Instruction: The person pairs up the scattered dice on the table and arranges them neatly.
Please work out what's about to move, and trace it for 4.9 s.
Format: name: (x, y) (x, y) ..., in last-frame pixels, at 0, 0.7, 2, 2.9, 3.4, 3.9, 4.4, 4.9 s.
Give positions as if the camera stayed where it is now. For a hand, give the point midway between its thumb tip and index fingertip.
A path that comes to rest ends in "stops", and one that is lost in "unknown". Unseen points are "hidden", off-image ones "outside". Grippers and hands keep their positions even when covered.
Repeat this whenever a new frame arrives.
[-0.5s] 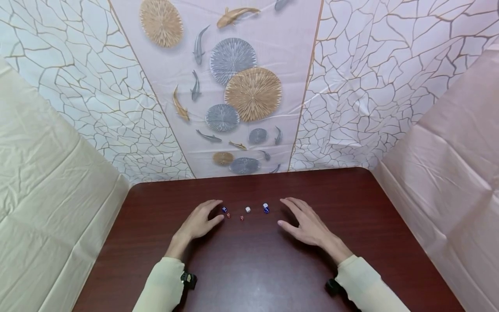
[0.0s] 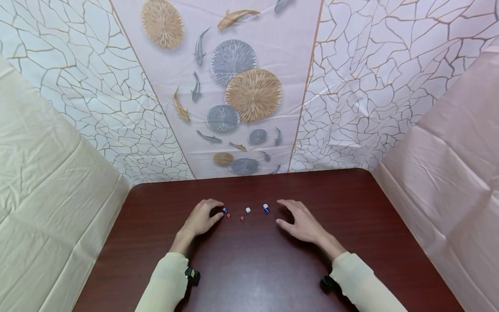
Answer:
blue die: (225, 211) (225, 211) (225, 213) (243, 234) (253, 245) (259, 251) stops
left hand: (229, 209) (230, 210) (231, 215) (247, 234) (257, 243) (262, 251) stops
right hand: (282, 209) (279, 210) (275, 211) stops

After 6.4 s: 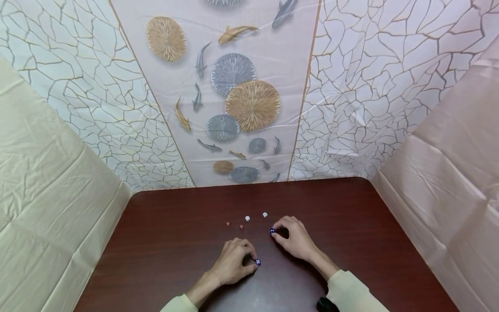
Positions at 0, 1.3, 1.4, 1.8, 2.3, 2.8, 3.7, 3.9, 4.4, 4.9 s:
blue die: (272, 231) (267, 258) (266, 259) stops
left hand: (262, 261) (261, 262) (261, 262) (261, 262) (261, 262) (261, 262) (262, 260) (262, 258) (254, 248) (243, 234)
right hand: (277, 231) (271, 257) (270, 259) stops

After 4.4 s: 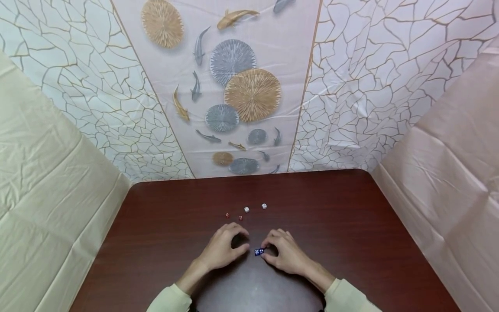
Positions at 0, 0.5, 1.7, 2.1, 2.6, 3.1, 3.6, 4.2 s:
left hand: (253, 240) (242, 226) (231, 214) (232, 214) (232, 216) (232, 216) (231, 216) (236, 223)

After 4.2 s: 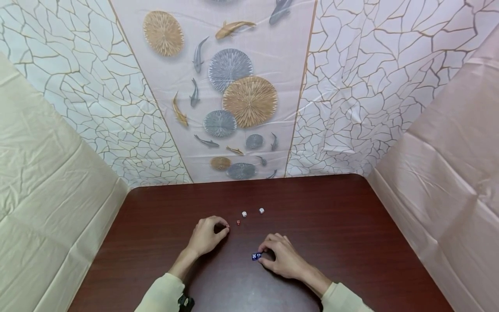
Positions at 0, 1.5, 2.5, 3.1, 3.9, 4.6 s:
small red die: (228, 227) (252, 245) stops
left hand: (234, 227) (256, 244) stops
right hand: (264, 256) (264, 255) (264, 255) (263, 256) (264, 233) (252, 222)

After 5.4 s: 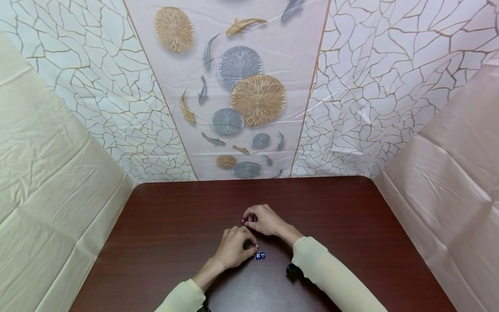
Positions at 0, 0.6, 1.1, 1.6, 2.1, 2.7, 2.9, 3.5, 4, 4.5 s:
small red die: (242, 221) (242, 221) (243, 221) (247, 220) (254, 226) (261, 237) (262, 241) (261, 245) stops
right hand: (250, 220) (248, 220) (248, 220) (252, 219) (259, 224) (266, 237) (267, 239) (266, 244) stops

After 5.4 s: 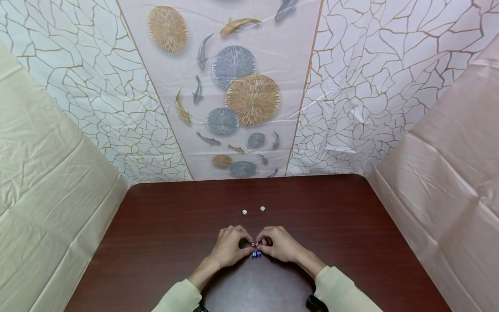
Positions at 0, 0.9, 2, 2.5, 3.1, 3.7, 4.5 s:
left hand: (259, 245) (256, 240) (248, 215) stops

